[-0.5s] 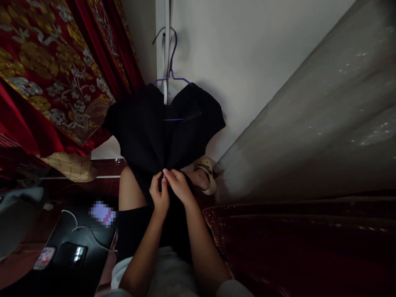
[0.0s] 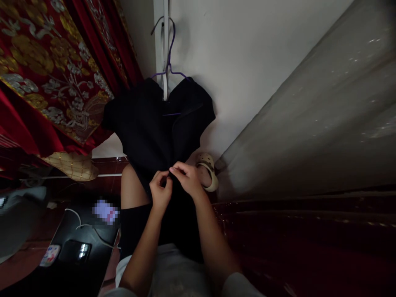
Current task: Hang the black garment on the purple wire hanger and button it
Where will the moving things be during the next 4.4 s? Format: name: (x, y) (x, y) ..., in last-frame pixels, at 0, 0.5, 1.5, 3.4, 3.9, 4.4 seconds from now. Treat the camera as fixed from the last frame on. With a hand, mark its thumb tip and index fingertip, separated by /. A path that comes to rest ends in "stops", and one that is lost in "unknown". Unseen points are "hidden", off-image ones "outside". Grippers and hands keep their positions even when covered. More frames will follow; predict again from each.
black garment: (163, 144) (168, 142) (182, 171) (182, 149) (186, 143) (189, 150)
purple wire hanger: (168, 84) (168, 84) (168, 84) (168, 77) (168, 72) (160, 60)
left hand: (170, 176)/(173, 173) (178, 163)/(180, 158) (148, 154)/(149, 156) (135, 92)/(134, 91) (134, 89)/(129, 96) (158, 64)/(169, 67)
right hand: (171, 164)/(174, 172) (182, 62)/(186, 81) (175, 153)/(177, 154) unknown

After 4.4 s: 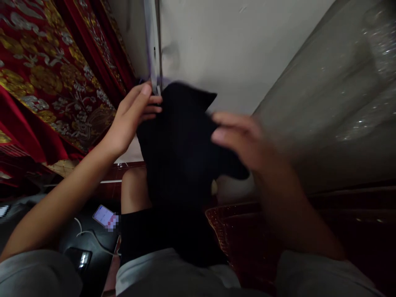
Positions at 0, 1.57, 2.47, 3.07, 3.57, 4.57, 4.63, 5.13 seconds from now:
black garment: (179, 157) (172, 158) (173, 154) (175, 155) (182, 154) (170, 156) (170, 158) (169, 152)
purple wire hanger: (152, 84) (160, 99) (159, 95) stops
left hand: (150, 88)/(160, 89) (166, 165)/(166, 166) (172, 178)/(174, 175) (174, 179)/(174, 179) (153, 112)/(152, 108) (150, 114)/(148, 115) (152, 117)/(150, 119) (170, 164)/(170, 165)
right hand: (211, 129)/(202, 129) (228, 110)/(227, 105) (173, 182)/(173, 176) (174, 181)/(176, 180) (179, 198)/(183, 198) (152, 118)/(157, 117) (153, 118)/(159, 118) (202, 52)/(206, 70)

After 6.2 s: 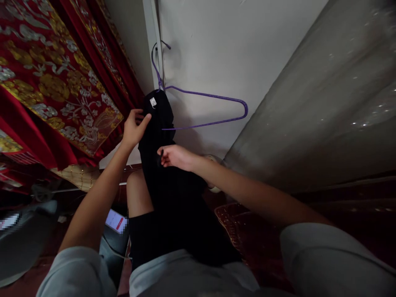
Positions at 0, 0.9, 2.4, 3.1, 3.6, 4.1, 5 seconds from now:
black garment: (164, 173) (174, 190) (175, 166) (179, 165) (186, 148) (184, 148) (168, 204)
purple wire hanger: (173, 104) (173, 104) (173, 104) (173, 99) (158, 91) (157, 89) (148, 162)
right hand: (163, 157)/(160, 154) (153, 157)/(154, 155) (176, 120)/(182, 125) (201, 116)/(199, 118) unknown

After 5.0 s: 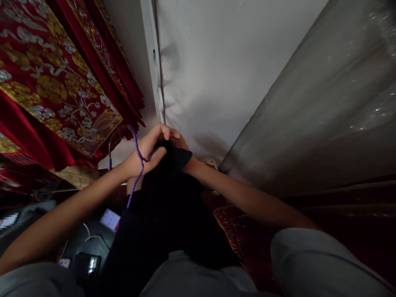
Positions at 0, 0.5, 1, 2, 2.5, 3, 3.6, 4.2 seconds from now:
black garment: (164, 206) (166, 155) (165, 157) (170, 155) (180, 152) (172, 157) (177, 190) (180, 172)
purple wire hanger: (142, 165) (167, 83) (168, 101) stops
left hand: (171, 150)/(172, 141) (129, 152)/(131, 148) (145, 173)/(145, 172) (175, 184)/(177, 185) (174, 152)/(175, 144) (127, 93)/(136, 90) (146, 157)/(152, 158) (160, 169)/(159, 173)

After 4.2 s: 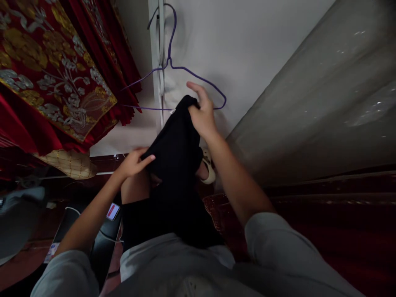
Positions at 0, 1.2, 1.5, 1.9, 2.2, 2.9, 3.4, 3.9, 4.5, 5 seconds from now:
black garment: (176, 161) (181, 137) (186, 135) (191, 129) (209, 110) (162, 170) (171, 141) (169, 146) (173, 143) (173, 143)
purple wire hanger: (168, 83) (167, 70) (167, 66) (175, 51) outside (118, 117) (158, 61) (162, 75) stops
left hand: (156, 157)/(155, 161) (127, 83)/(128, 90) (144, 85)/(140, 75) (140, 87)/(139, 79) (146, 51)/(155, 42) (114, 104)/(109, 98) (150, 146)/(153, 134) (163, 151)/(162, 150) (167, 171)/(151, 160) (173, 174)/(171, 169)
right hand: (184, 109)/(179, 100) (231, 81)/(224, 85) unknown

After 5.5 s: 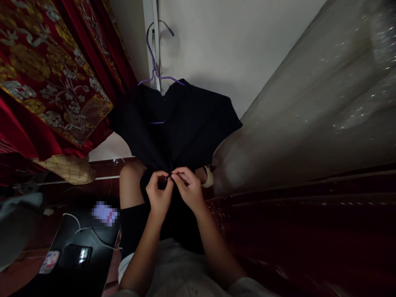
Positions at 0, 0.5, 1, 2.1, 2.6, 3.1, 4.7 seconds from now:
black garment: (171, 148) (165, 150) (169, 153) (175, 163) (180, 169) (170, 165) (179, 146)
purple wire hanger: (157, 87) (157, 87) (157, 87) (157, 87) (157, 87) (157, 87) (157, 77)
left hand: (169, 177)/(168, 175) (174, 181)/(168, 188) (161, 130)/(160, 118) (137, 138)/(136, 142) (162, 165)/(154, 172) (122, 149)/(121, 155) (124, 96)/(121, 98)
right hand: (172, 175)/(172, 174) (173, 112)/(171, 117) (173, 98)/(169, 99) (159, 158)/(156, 147) (183, 123)/(179, 128) (180, 117)/(189, 124) unknown

